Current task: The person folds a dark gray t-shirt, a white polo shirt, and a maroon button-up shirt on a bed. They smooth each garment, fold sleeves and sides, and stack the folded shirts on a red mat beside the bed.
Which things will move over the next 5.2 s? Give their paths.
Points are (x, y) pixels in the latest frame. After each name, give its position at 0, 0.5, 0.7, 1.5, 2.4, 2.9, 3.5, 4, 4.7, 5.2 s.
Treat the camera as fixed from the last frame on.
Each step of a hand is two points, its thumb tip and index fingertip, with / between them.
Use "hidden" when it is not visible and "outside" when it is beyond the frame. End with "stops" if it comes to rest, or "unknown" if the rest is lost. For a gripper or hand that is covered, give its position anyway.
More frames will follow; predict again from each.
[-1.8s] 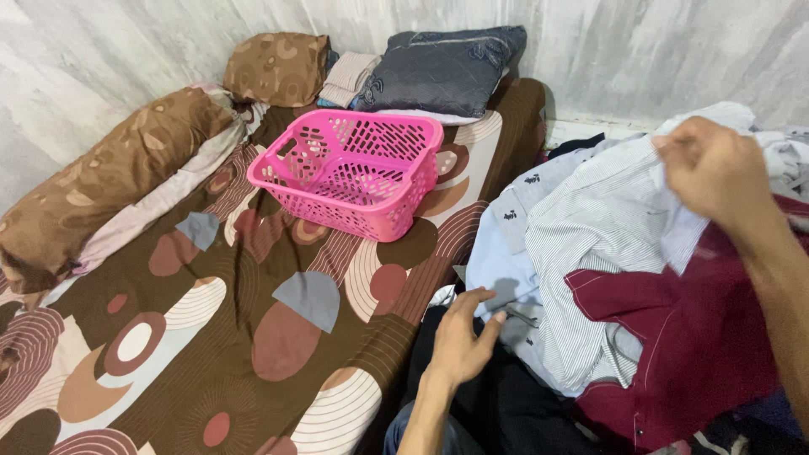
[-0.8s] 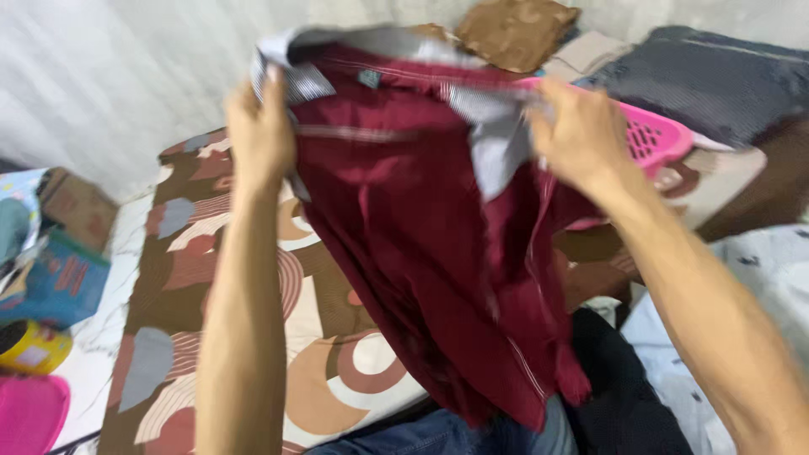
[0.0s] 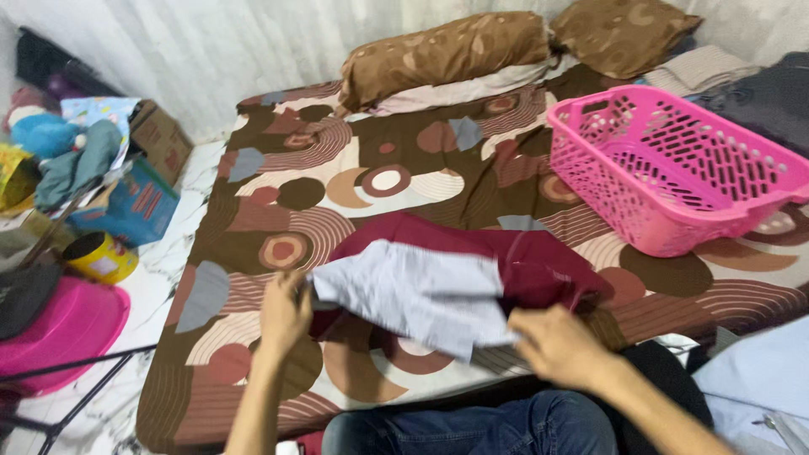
maroon button-up shirt with gray shoulders: (461, 278) (449, 302) (448, 304) (458, 302) (453, 348) (452, 370) (448, 377) (454, 376) (450, 363) (448, 342)
left hand: (309, 285)/(307, 269) (340, 384)/(326, 360) (410, 416)/(395, 388) (227, 371)/(232, 328) (348, 219)/(344, 218) (413, 338)/(399, 307) (400, 369)/(379, 353) (440, 405)/(426, 402) (399, 271)/(400, 274) (378, 246)/(378, 251)
right hand: (510, 344)/(510, 332) (497, 395)/(496, 387) (496, 390)/(497, 382) (658, 240)/(660, 233) (533, 210)/(545, 215) (496, 339)/(498, 328) (485, 372)/(490, 346) (466, 410)/(464, 405) (448, 268)/(439, 255) (477, 226)/(481, 211)

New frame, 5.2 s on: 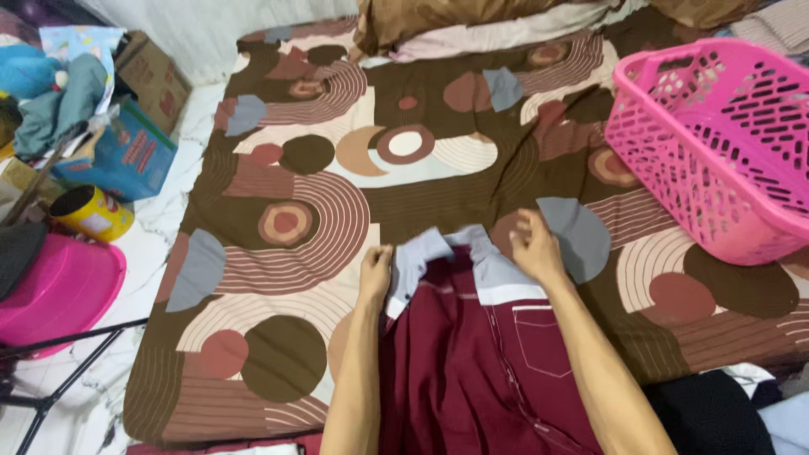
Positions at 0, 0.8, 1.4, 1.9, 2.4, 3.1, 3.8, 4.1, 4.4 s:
maroon button-up shirt with gray shoulders: (468, 360) (464, 386) (473, 395) (471, 395) (467, 388) (476, 385) (475, 386) stops
left hand: (390, 242)/(390, 248) (416, 309)/(408, 302) (450, 334)/(440, 334) (444, 338)/(436, 329) (456, 310)/(448, 300) (460, 283)/(450, 275) (458, 258)/(453, 255) (460, 289)/(452, 282) (461, 321)/(454, 308)
right hand: (512, 229)/(519, 210) (495, 324)/(502, 323) (487, 342)/(494, 342) (493, 351)/(499, 346) (466, 307)/(480, 287) (493, 288)/(493, 292) (492, 291)/(492, 296) (486, 296)/(489, 301) (482, 303)/(482, 306)

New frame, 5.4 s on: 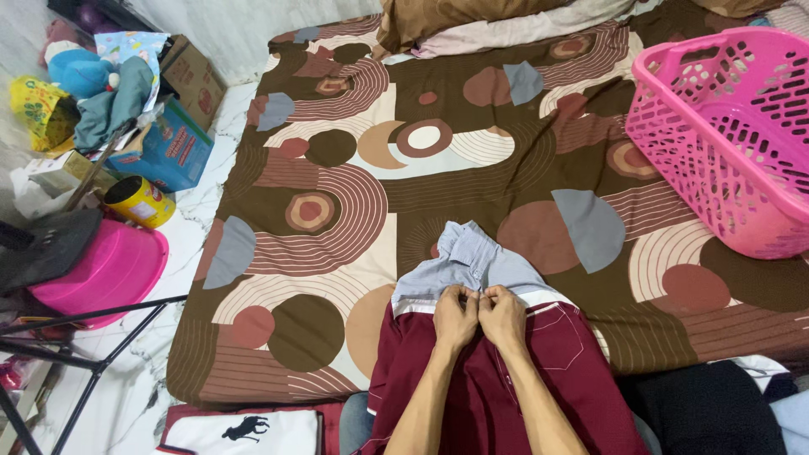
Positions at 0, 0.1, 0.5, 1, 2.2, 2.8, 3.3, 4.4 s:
right hand: (483, 295)/(486, 294) (483, 295)/(486, 294) (484, 298)/(484, 296) (481, 300)/(483, 298) (482, 302)/(481, 302) (479, 306)/(478, 300) (477, 310)/(479, 298) (481, 300)/(486, 300)

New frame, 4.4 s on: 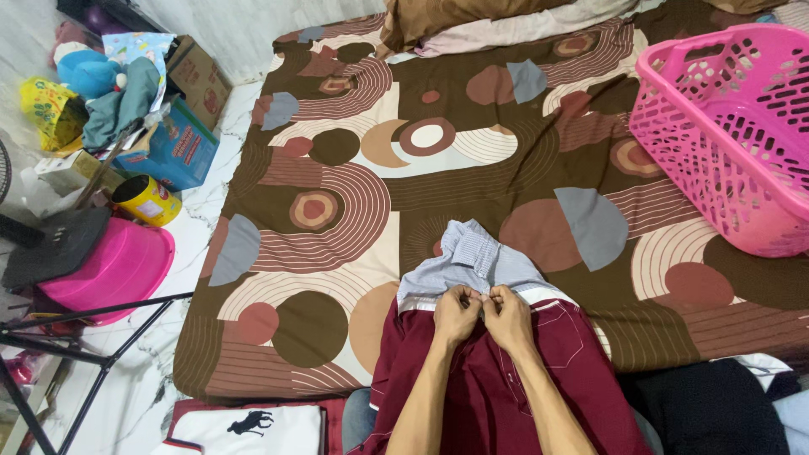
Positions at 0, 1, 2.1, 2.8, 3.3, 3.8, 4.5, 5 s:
maroon button-up shirt with gray shoulders: (485, 377) (485, 378) (485, 376) (486, 377) (484, 377) (482, 379) (482, 398) (488, 400)
left hand: (478, 298)/(476, 300) (478, 296)/(476, 298) (475, 296)/(476, 297) (478, 293)/(477, 297) (476, 290)/(475, 301) (474, 292)/(472, 300) (472, 343)/(473, 335) (482, 335)/(471, 332)
right hand: (486, 298)/(491, 299) (489, 299)/(491, 298) (487, 297)/(489, 300) (487, 299)/(488, 299) (484, 302)/(484, 300) (483, 305)/(482, 296) (493, 337)/(500, 332) (497, 327)/(503, 327)

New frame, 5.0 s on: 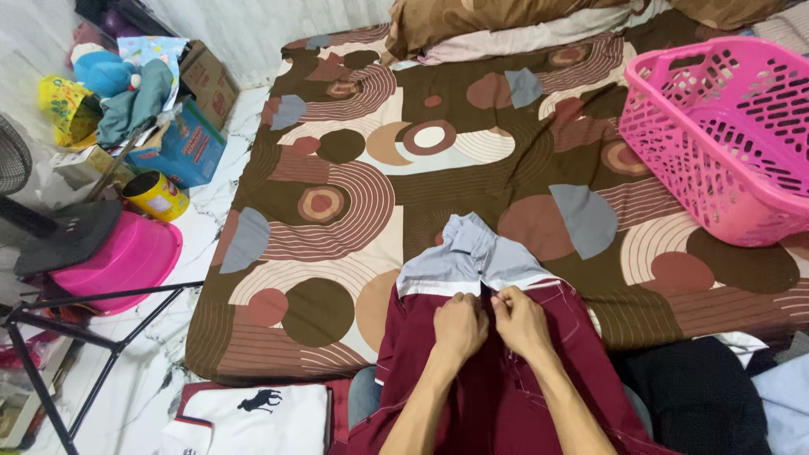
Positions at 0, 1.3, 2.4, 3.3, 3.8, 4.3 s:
maroon button-up shirt with gray shoulders: (488, 369) (491, 372) (488, 371) (482, 357) (482, 362) (481, 286)
left hand: (483, 310)/(473, 308) (483, 305)/(479, 310) (482, 307)/(480, 312) (434, 268)/(418, 261) (383, 267)/(381, 245) (353, 172)/(338, 144)
right hand: (496, 303)/(502, 304) (493, 308)/(494, 310) (491, 316)/(493, 311) (525, 266)/(526, 273) (581, 293)/(567, 261) (582, 180)/(598, 142)

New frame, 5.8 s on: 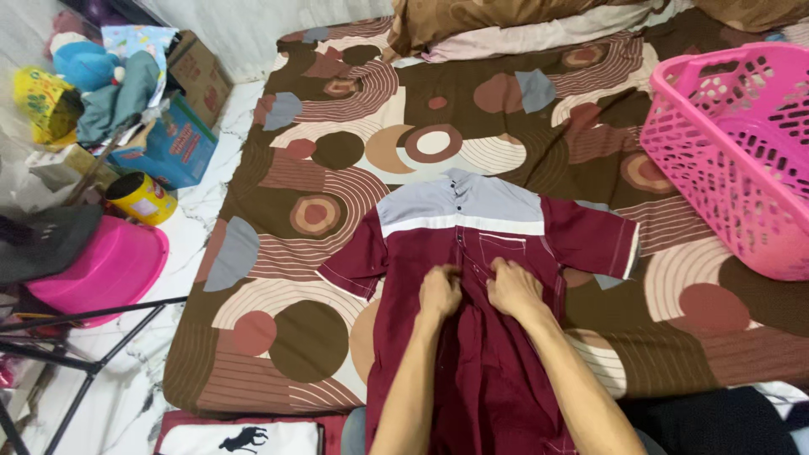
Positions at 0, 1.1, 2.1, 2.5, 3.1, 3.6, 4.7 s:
left hand: (453, 277)/(456, 269) (457, 272)/(453, 275) (454, 273)/(455, 277) (452, 273)/(454, 277) (449, 276)/(452, 279) (449, 276)/(454, 279) (445, 307)/(445, 301)
right hand: (487, 282)/(493, 271) (461, 271)/(465, 271) (461, 277)/(463, 276) (460, 278)/(460, 272) (460, 275)/(457, 270) (458, 281)/(457, 270) (477, 313)/(487, 316)

